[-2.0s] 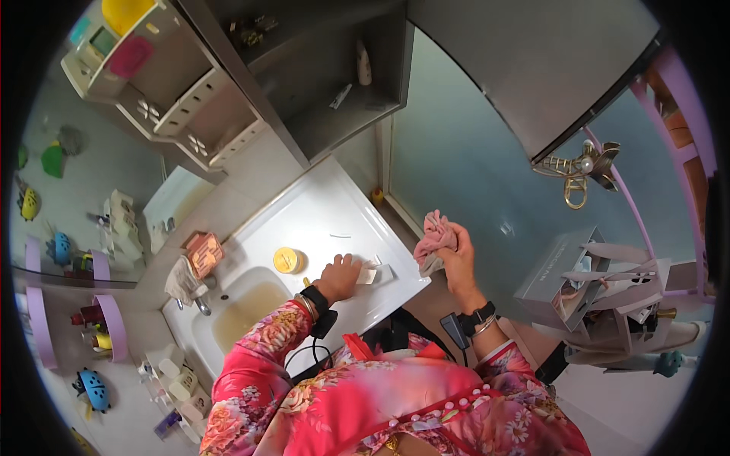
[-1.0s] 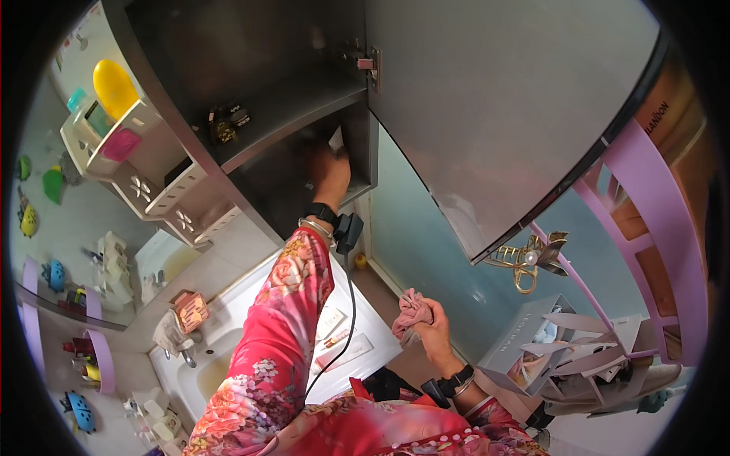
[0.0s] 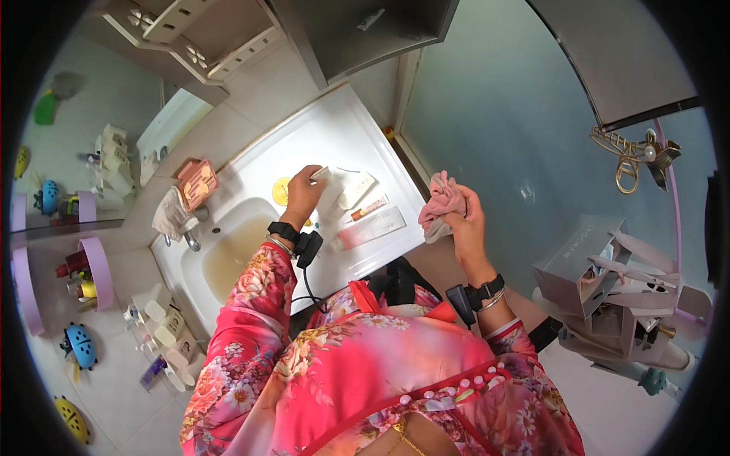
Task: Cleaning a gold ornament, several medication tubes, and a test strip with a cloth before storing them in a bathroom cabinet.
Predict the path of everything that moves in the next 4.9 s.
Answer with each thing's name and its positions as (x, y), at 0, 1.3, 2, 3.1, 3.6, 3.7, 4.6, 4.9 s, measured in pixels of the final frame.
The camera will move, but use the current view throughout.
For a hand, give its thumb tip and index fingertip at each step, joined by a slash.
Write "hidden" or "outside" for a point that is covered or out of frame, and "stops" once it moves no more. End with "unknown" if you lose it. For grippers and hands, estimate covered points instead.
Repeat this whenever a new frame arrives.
pink and gray cloth: (441, 205) (454, 206) (452, 204) (426, 199) (442, 204) (442, 204) (437, 201) (431, 189)
tiny slim ointment tube: (371, 19) (387, 19) (405, 52) (369, 47) (358, 139) (356, 151) (351, 210) (356, 217)
left hand: (324, 178)/(321, 167) (378, 24)/(378, 18) (404, 52)/(404, 38) (377, 35)/(386, 26) outside outside (342, 216)/(346, 209) (350, 219)/(351, 214)
right hand: (444, 206)/(452, 185) (455, 211)/(465, 187) (454, 208)/(465, 185) (429, 203)/(437, 177) (443, 209)/(454, 184) (444, 211)/(455, 185) (440, 201)/(449, 175) (439, 191)/(444, 164)

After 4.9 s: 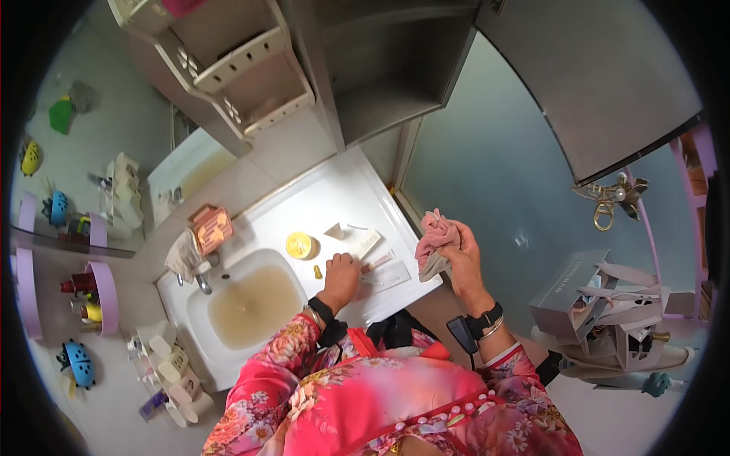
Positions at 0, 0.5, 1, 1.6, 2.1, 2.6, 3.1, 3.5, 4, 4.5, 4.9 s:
pink and gray cloth: (435, 242) (395, 97) (350, 123) (348, 117) (415, 35) (411, 89) (371, 51) (325, 63) (348, 48) (331, 101) (388, 84)
left hand: (357, 270)/(358, 265) (326, 280)/(328, 272) (316, 277)/(317, 267) (312, 281)/(314, 272) (315, 280)/(316, 272) (305, 287)/(307, 279) (303, 300)/(305, 293) (306, 295)/(307, 287) (298, 310)/(298, 304) (306, 298)/(306, 290) (307, 296)/(308, 288)
right hand: (441, 243)/(446, 218) (403, 98)/(409, 72) (349, 128)/(343, 113) (349, 127)/(345, 113) (410, 50)/(407, 43) (417, 97)/(411, 86) (398, 38)/(382, 27) (329, 32)/(335, 19) (333, 25)/(348, 9) (328, 102)/(317, 88) (388, 92)/(379, 83)

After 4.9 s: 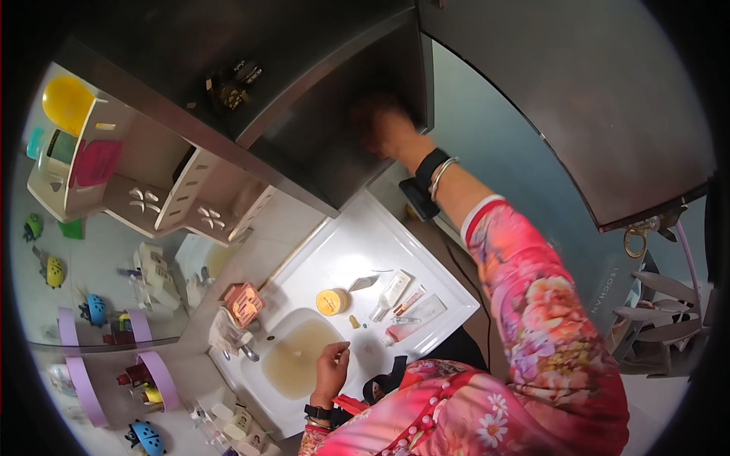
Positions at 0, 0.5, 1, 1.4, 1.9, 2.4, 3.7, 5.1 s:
pink and gray cloth: (367, 120) (332, 186) (321, 207) (270, 170) (302, 188) (344, 202) (367, 165) (434, 296)
large white tube with red markings: (394, 291) (394, 291) (394, 291) (394, 291) (394, 291) (394, 291) (394, 291) (370, 296)
left hand: (346, 348)/(346, 340) (344, 345)/(344, 337) (350, 344)/(350, 337) (355, 340)/(355, 332) (359, 337)/(359, 328) (356, 337)/(355, 328) (352, 354)/(351, 346) (384, 310)/(370, 307)
right hand: (370, 129)/(359, 121) (323, 163)/(313, 159) (309, 175)/(298, 175) (260, 178)/(268, 128) (289, 180)/(296, 159) (331, 192)/(336, 177) (371, 171)/(360, 146) (446, 286)/(438, 265)

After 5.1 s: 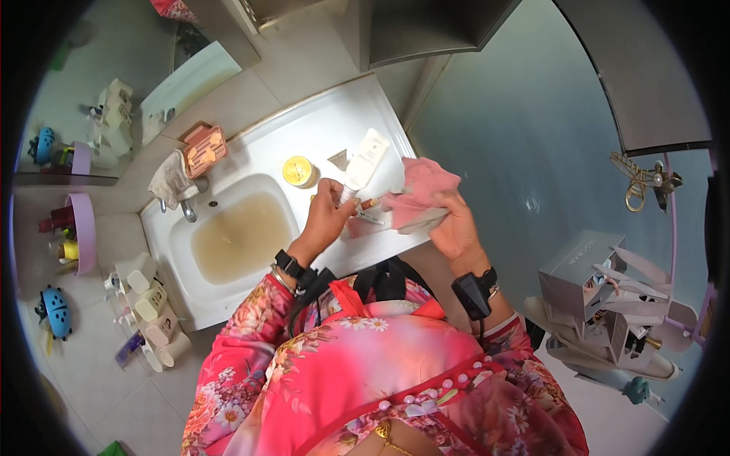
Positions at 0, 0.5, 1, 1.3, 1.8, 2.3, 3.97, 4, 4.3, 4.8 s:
pink and gray cloth: (420, 194) (381, 152) (373, 160) (363, 169) (363, 197) (382, 206) (359, 207) (359, 207) (359, 207) (369, 183)
large white tube with red markings: (365, 161) (385, 127) (376, 150) (363, 163) (343, 179) (355, 187) (319, 211) (320, 211) (331, 216) (329, 211)
left hand: (355, 198)/(340, 190) (368, 208)/(355, 184) (361, 211)/(353, 185) (359, 212)/(351, 184) (348, 210)/(352, 196) (344, 202)/(354, 194) (322, 213)/(303, 169) (322, 212)/(303, 168) (292, 204)/(316, 198) (310, 211)/(326, 198)
right hand: (438, 186)/(434, 166) (381, 151)/(383, 132) (395, 148)/(391, 134) (382, 161)/(379, 141) (365, 190)/(361, 151) (379, 202)/(377, 164) (340, 174)/(339, 176) (342, 173)/(341, 176) (347, 174)/(347, 177) (353, 172)/(348, 173)

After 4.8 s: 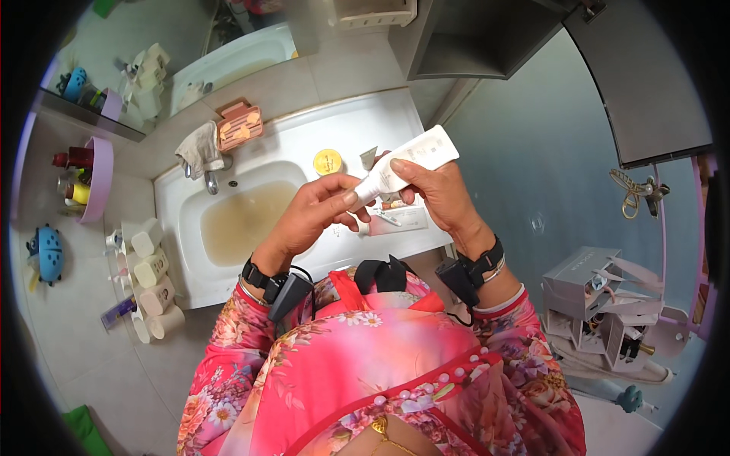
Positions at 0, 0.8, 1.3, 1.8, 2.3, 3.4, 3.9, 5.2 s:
pink and gray cloth: (397, 181) (398, 171) (328, 156) (376, 132) (342, 121) (301, 188) (376, 103) (302, 203)
large white tube with red markings: (408, 164) (314, 175) (324, 176) (335, 177) (346, 173) (300, 130) (299, 172) hidden
left hand: (354, 187)/(366, 182) (297, 160)/(325, 152) (311, 147)/(347, 131) (314, 159)/(345, 146) (326, 156)/(351, 148) (284, 172)/(312, 140) (304, 143)/(329, 151) (315, 172)/(318, 161)
right hand: (397, 160)/(390, 162) (402, 171)/(397, 159) (325, 175)/(331, 134) (374, 116)/(381, 96) (345, 132)/(340, 116) (308, 192)/(298, 157) (385, 119)/(390, 92) (315, 214)/(302, 180)

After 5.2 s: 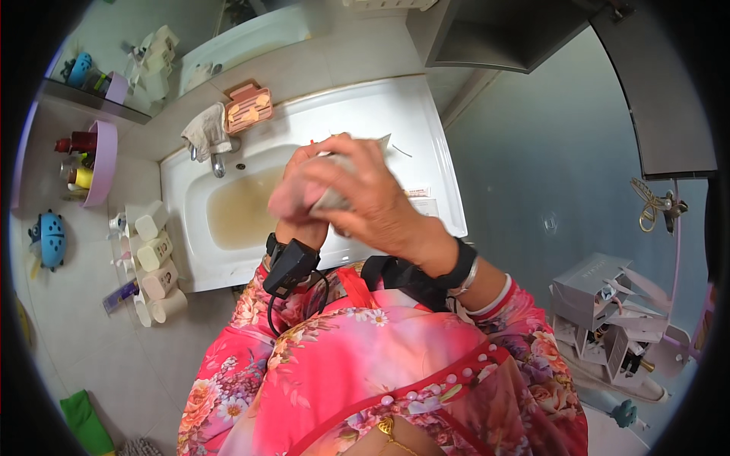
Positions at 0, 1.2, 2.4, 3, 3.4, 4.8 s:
pink and gray cloth: (310, 192) (462, 157) (435, 168) (435, 168) (435, 168) (459, 190)
large white tube with red markings: hidden (355, 115) (513, 26) (506, 17) (508, 20) hidden
left hand: (325, 159)/(329, 148) (364, 106)/(370, 102) (386, 129)/(390, 120) (310, 144)/(316, 138) (311, 150)/(317, 145) (393, 194)/(398, 186)
right hand: (324, 204)/(310, 168) (466, 147)/(479, 135) (506, 37)/(511, 34) (493, 30)/(502, 30) (492, 41)/(500, 38) (468, 186)/(470, 174)

